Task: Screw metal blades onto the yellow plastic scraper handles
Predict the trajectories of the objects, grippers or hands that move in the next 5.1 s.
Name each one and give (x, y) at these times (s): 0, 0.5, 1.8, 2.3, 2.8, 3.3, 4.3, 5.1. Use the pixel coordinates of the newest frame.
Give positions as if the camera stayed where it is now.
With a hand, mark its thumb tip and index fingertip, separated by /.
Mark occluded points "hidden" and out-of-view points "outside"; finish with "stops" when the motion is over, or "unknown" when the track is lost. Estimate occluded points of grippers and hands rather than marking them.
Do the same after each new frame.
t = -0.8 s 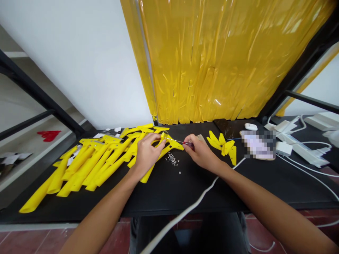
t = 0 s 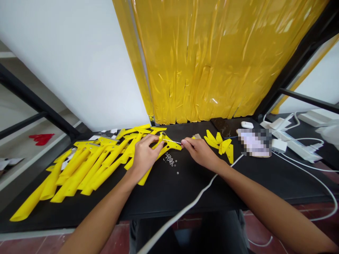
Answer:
thin screwdriver: (179, 143) (176, 143) (178, 143) (178, 144) (186, 131) (207, 134) (214, 129) (176, 153)
yellow scraper with blade: (154, 155) (153, 155) (153, 156) (153, 156) (135, 147) (88, 155) (78, 164) (78, 164)
yellow scraper handle: (165, 150) (165, 150) (165, 150) (165, 150) (165, 150) (165, 150) (161, 154) (154, 150)
left hand: (163, 141)/(161, 142) (162, 141)/(160, 142) (164, 142)/(161, 143) (164, 143)/(163, 142) (144, 132)/(143, 129) (106, 135)/(99, 140) (170, 153)/(169, 145) (161, 137)/(161, 144)
right hand: (182, 142)/(184, 149) (181, 144)/(182, 151) (181, 145)/(183, 151) (180, 144)/(183, 153) (189, 134)/(187, 140) (204, 135)/(209, 138) (209, 136)/(214, 139) (172, 157)/(169, 156)

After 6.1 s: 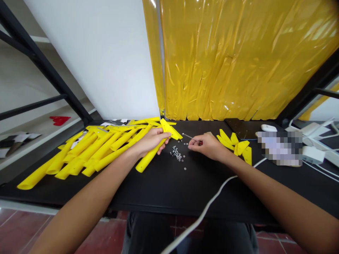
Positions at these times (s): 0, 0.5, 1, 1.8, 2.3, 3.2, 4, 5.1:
thin screwdriver: (193, 139) (214, 134) (215, 132) (196, 132) (192, 137) (190, 143) (222, 130) (218, 135)
yellow scraper handle: (157, 148) (159, 157) (159, 158) (158, 160) (157, 161) (157, 161) (155, 162) (154, 161)
metal blade: (214, 143) (214, 143) (214, 143) (191, 142) (186, 144) (184, 149) (180, 144) (180, 144)
left hand: (175, 135)/(169, 141) (179, 142)/(173, 146) (181, 146)/(175, 150) (183, 146)/(179, 150) (187, 149)/(179, 158) (188, 154)/(174, 162) (183, 150)/(171, 158) (180, 151)/(171, 157)
right hand: (188, 145)/(190, 147) (208, 140)/(217, 141) (214, 139)/(215, 141) (189, 141)/(190, 139) (183, 145)/(186, 144) (182, 149)/(186, 151) (215, 138)/(224, 137) (218, 141)/(223, 139)

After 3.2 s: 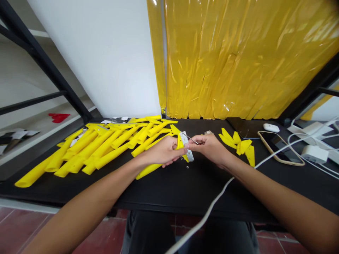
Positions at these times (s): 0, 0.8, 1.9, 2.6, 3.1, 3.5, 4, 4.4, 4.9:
thin screwdriver: (193, 140) (224, 128) (219, 133) (220, 124) (221, 121) (218, 125) (196, 137) (196, 141) (191, 142)
metal blade: (187, 146) (183, 142) (182, 142) (181, 141) (182, 142) (182, 142) (181, 141) (180, 136) (184, 141)
small yellow clamp plate: hidden hidden (224, 131) (214, 127) (209, 124) (198, 130) (187, 141) (186, 143) (182, 144)
left hand: (191, 151)/(177, 160) (186, 148)/(174, 155) (183, 148)/(173, 155) (185, 145)/(176, 151) (185, 147)/(176, 152) (185, 146)/(177, 152) (184, 149)/(177, 155) (181, 150)/(175, 157) (182, 148)/(178, 153)
right hand: (185, 146)/(188, 149) (218, 136)/(226, 136) (220, 140)/(224, 138) (212, 133)/(215, 131) (203, 130)/(201, 126) (201, 133)/(195, 128) (186, 145)/(188, 144) (184, 148)/(186, 146) (183, 148)/(183, 146)

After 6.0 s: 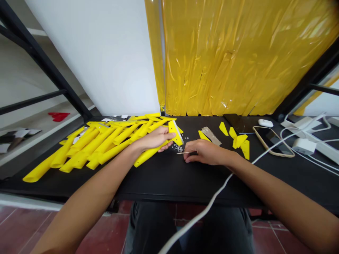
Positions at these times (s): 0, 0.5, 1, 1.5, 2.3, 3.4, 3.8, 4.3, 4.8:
thin screwdriver: (188, 152) (198, 130) (193, 128) (191, 132) (194, 124) (202, 126) (196, 130) (192, 129) (189, 130)
yellow scraper handle: (157, 147) (165, 156) (165, 157) (164, 153) (165, 145) (162, 148) stops
metal blade: (179, 133) (191, 145) (190, 144) (188, 141) (188, 133) (177, 125) (177, 126) (178, 127) (180, 128)
small yellow clamp plate: (175, 133) (187, 142) (186, 144) (184, 141) (184, 135) (176, 129) (176, 130) stops
left hand: (177, 135)/(171, 140) (189, 144)/(181, 151) (191, 146)/(182, 154) (187, 142)/(183, 136) (181, 140)/(185, 136) (182, 135)/(182, 138) (185, 138)/(183, 143) stops
right hand: (185, 160)/(185, 162) (184, 136)/(184, 136) (182, 138)/(184, 132) (182, 139)/(185, 141) (191, 127)/(189, 135) (190, 133)/(189, 131) (187, 136)/(184, 134) (185, 137)/(187, 133) (184, 139)/(186, 134)

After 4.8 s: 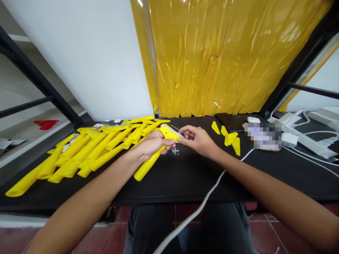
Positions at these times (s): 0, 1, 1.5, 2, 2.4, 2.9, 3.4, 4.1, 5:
yellow scraper handle: (155, 153) (151, 147) (151, 147) (149, 146) stops
metal blade: (173, 131) (162, 123) (163, 123) (161, 119) stops
small yellow clamp plate: (170, 134) (161, 126) (162, 127) (160, 123) stops
left hand: (178, 142)/(175, 145) (170, 131)/(165, 135) (170, 132)/(165, 137) (165, 130)/(158, 134) (163, 128)/(159, 135) (162, 127)/(160, 134) (163, 125)/(162, 128) (163, 125)/(160, 135) (164, 126)/(162, 136)
right hand: (177, 141)/(179, 136) (184, 137)/(176, 134) (184, 137)/(176, 135) (183, 136)/(182, 134) (179, 138)/(181, 133) (178, 136)/(181, 136) (180, 133)/(183, 137) stops

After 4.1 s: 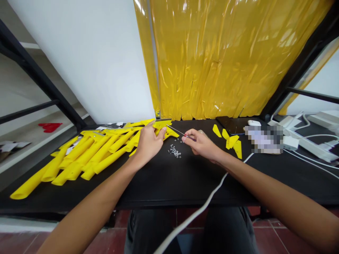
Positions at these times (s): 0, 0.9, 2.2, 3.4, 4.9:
thin screwdriver: (183, 133) (182, 133) (183, 134) (181, 137) (184, 140)
metal blade: (163, 119) (164, 120) (165, 121) (168, 125) (172, 131)
small yellow clamp plate: (162, 123) (163, 125) (164, 126) (166, 129) (170, 134)
left hand: (165, 128)/(163, 137) (166, 129)/(164, 138) (169, 130)/(164, 142) (169, 135)/(165, 141) (172, 139)/(167, 142)
right hand: (181, 136)/(185, 139) (182, 135)/(186, 138) (185, 135)/(187, 142) (184, 139)/(185, 145) (186, 145)/(186, 147)

